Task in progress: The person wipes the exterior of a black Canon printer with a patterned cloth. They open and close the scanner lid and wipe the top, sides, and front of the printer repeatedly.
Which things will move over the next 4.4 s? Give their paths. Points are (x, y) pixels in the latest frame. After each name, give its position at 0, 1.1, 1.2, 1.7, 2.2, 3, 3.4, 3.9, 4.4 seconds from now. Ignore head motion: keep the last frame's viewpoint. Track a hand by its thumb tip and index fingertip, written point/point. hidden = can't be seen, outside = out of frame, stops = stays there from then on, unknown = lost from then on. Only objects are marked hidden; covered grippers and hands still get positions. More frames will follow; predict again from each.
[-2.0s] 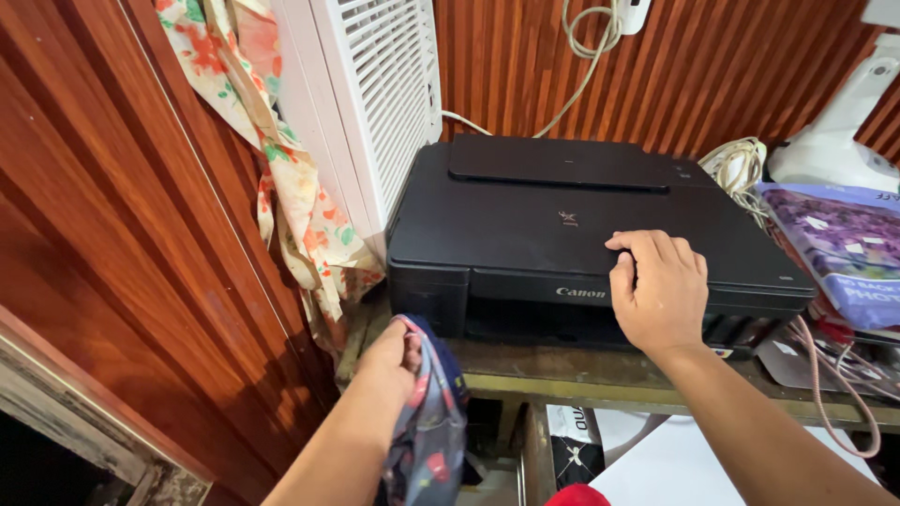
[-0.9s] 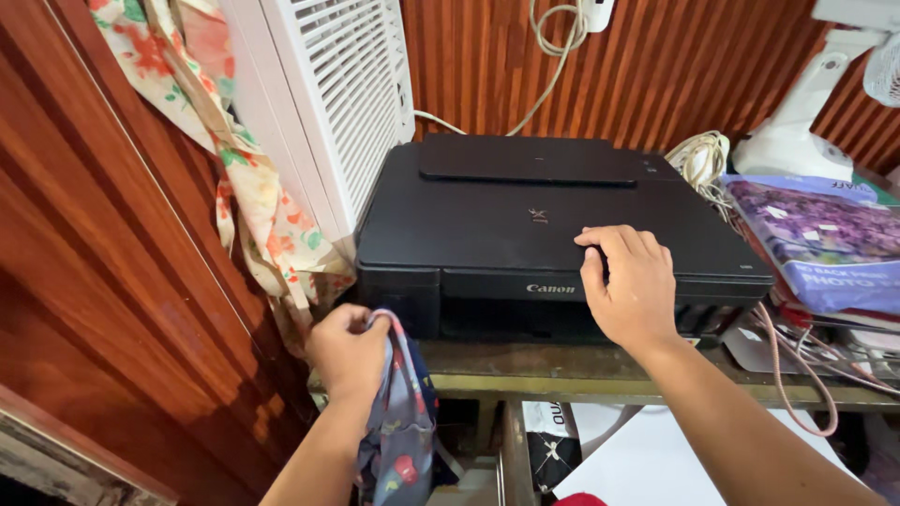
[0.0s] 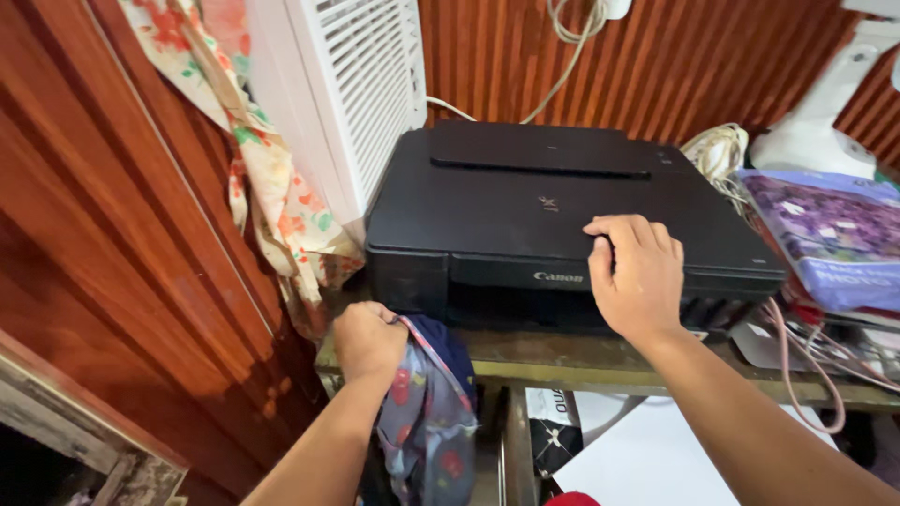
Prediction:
grey and navy cherry-print cloth: (426, 410) (699, 434) (713, 428) (718, 416) (649, 381) (629, 364) stops
left hand: (396, 320)/(391, 321) (701, 414)/(677, 392) (725, 443)/(701, 425) (747, 448)/(714, 436) (684, 400)/(634, 378) (648, 388)/(605, 356) stops
right hand: (599, 240)/(591, 229) (738, 346)/(726, 342) (731, 338)/(719, 336) (715, 321)/(717, 333) (706, 340)/(707, 336) (677, 366)/(696, 332) (657, 374)/(691, 330) (678, 404)/(674, 331) (690, 405)/(693, 330)

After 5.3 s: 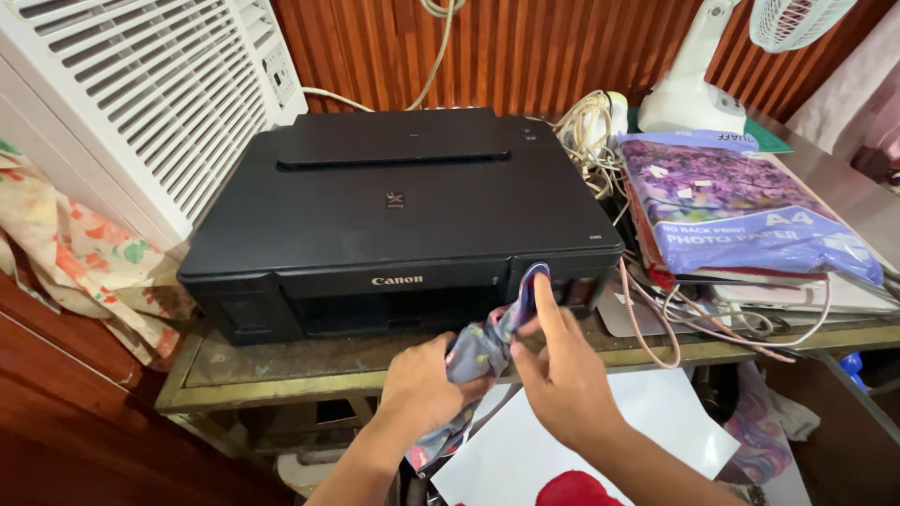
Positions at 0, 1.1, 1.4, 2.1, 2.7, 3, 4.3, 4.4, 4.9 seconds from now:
grey and navy cherry-print cloth: (478, 354) (502, 351) (508, 365) (504, 405) (527, 397) (551, 391) (670, 336) (667, 338) (602, 350)
left hand: (493, 384)/(453, 343) (504, 392)/(467, 361) (510, 394)/(477, 352) (503, 370)/(499, 359) (532, 325)/(523, 331) (512, 295)/(518, 312) (452, 341)/(456, 338) stops
right hand: (517, 354)/(544, 274) (618, 260)/(609, 250) (649, 271)/(646, 251) (550, 371)/(523, 337) (565, 324)/(566, 330) (589, 333)/(557, 327) (625, 255)/(638, 228) (606, 258)/(614, 229) (566, 258)/(554, 229)

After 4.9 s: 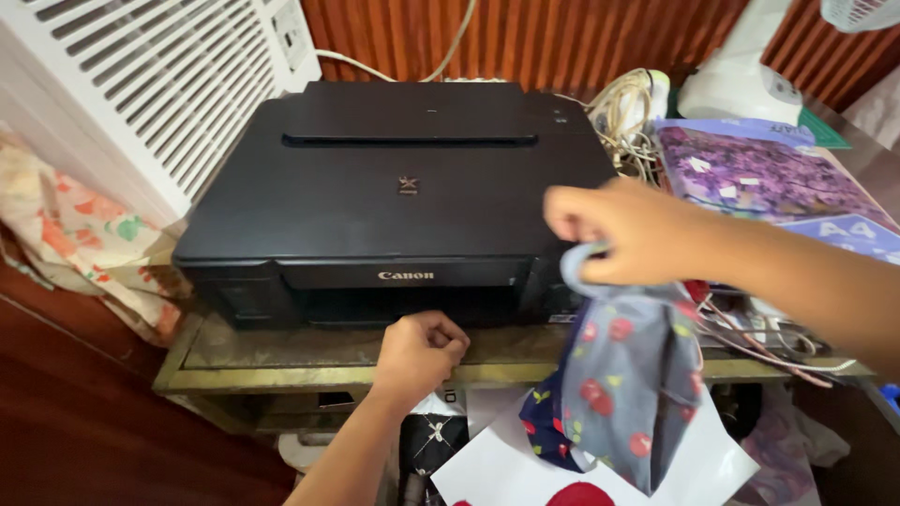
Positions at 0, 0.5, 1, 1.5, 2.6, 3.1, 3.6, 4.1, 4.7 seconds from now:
grey and navy cherry-print cloth: (622, 372) (643, 373) (563, 417) (515, 398) (542, 380) (541, 383) (549, 380) (552, 369) (548, 373)
large white paper sheet: (584, 464) (584, 464) (584, 464) (584, 464) (584, 464) (584, 464) (694, 462) (705, 464) (705, 464)
left hand: (459, 345)/(462, 344) (460, 346)/(462, 347) (555, 333)/(550, 345) (556, 266)/(535, 256) (612, 251)/(603, 235) (614, 261)/(622, 244) (558, 262)/(544, 252) (584, 267)/(548, 250) (582, 262)/(545, 248)
right hand: (588, 266)/(577, 233) (736, 288)/(682, 276) (587, 339)/(571, 340) (599, 490)/(589, 481) (755, 477)/(783, 502) outside outside outside outside

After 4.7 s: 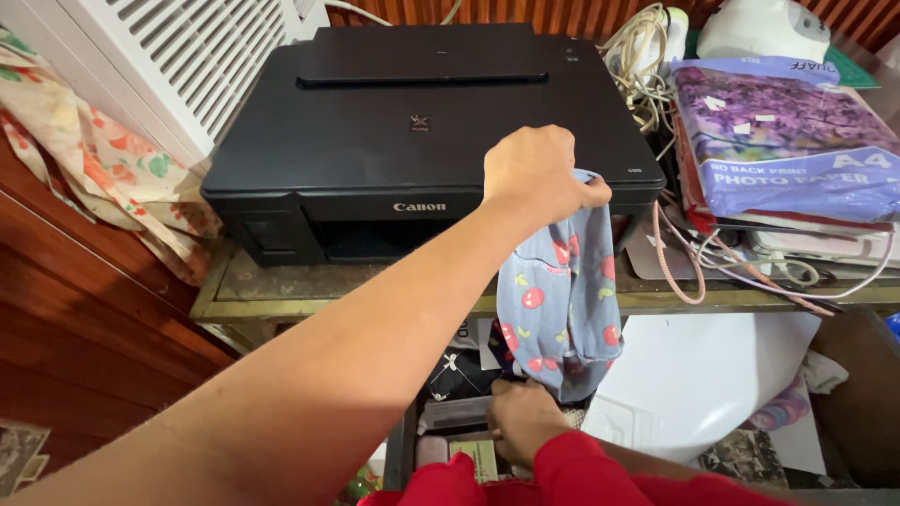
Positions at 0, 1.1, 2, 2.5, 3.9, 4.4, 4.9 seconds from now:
grey and navy cherry-print cloth: (560, 295) (561, 297) (572, 298) (511, 322) (474, 360) (563, 298) (555, 298)
small thin stick tool: hidden hidden hidden hidden (572, 412) (682, 237) (588, 203)
left hand: (598, 187)/(562, 176) (600, 193)/(565, 177) (634, 191)/(594, 179) (532, 204)/(517, 227) (509, 294)/(455, 295) (607, 184)/(619, 172) (568, 177)/(597, 159)
right hand: (500, 436)/(500, 433) (496, 450)/(498, 437) (502, 445)/(501, 427) (501, 442)/(497, 429) (578, 428)/(575, 414) (702, 265)/(698, 294) (607, 207)/(591, 224)

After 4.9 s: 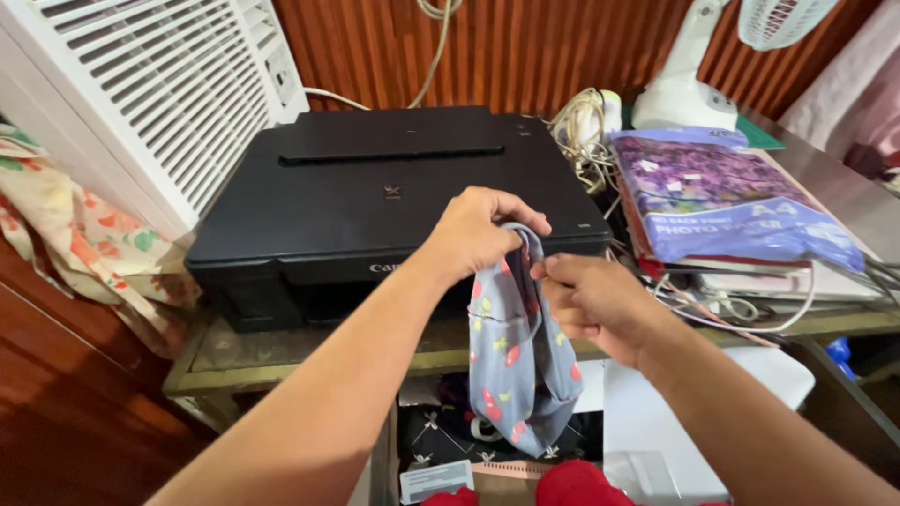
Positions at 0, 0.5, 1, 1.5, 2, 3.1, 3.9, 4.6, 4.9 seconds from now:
grey and navy cherry-print cloth: (517, 349) (510, 347) (509, 364) (510, 350) (530, 352) (573, 354) (561, 353) (568, 349) (571, 349)
left hand: (518, 240)/(541, 223) (529, 233)/(513, 238) (515, 287)/(529, 277) (485, 250)/(465, 254) (495, 256)/(464, 259) stops
right hand: (554, 264)/(542, 279) (542, 275)/(531, 291) (545, 288)/(545, 313) (526, 271)/(545, 282) (554, 266)/(573, 273) (645, 247)/(655, 260) (604, 267)/(623, 279) (625, 239)/(612, 249) (626, 233)/(611, 242)

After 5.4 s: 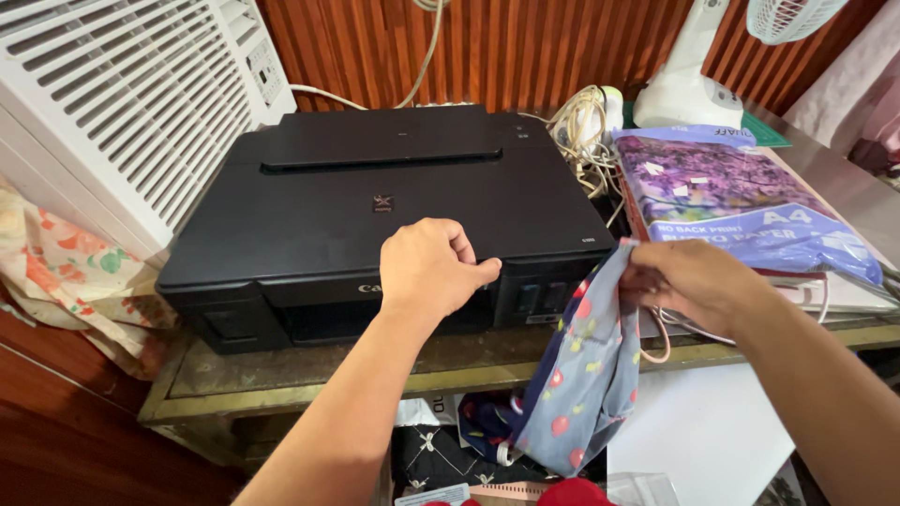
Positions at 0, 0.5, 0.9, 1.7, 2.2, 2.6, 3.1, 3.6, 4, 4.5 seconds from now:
grey and navy cherry-print cloth: (579, 365) (636, 355) (741, 381) (721, 362) (736, 390) (692, 405) (677, 403) (666, 420) (674, 430) (663, 362)
small thin stick tool: hidden hidden (729, 202) (735, 200) (739, 199) hidden hidden hidden hidden (658, 237)
left hand: (494, 267)/(463, 272) (681, 383)/(633, 340) (720, 305)/(696, 325) (744, 309)/(705, 313) (786, 362)/(778, 358) (744, 365)/(715, 368) (715, 336)/(706, 347) (699, 372)/(660, 374) (709, 397)/(680, 389) (677, 266)/(676, 265)
right hand: (633, 257)/(619, 264) (708, 251)/(685, 263) (757, 177)/(741, 182) (695, 262)/(675, 272) (770, 188)/(757, 206) (643, 303)/(644, 302) (633, 307)/(640, 305) (628, 322)/(635, 318) (631, 338)/(632, 323) (680, 252)/(676, 256)

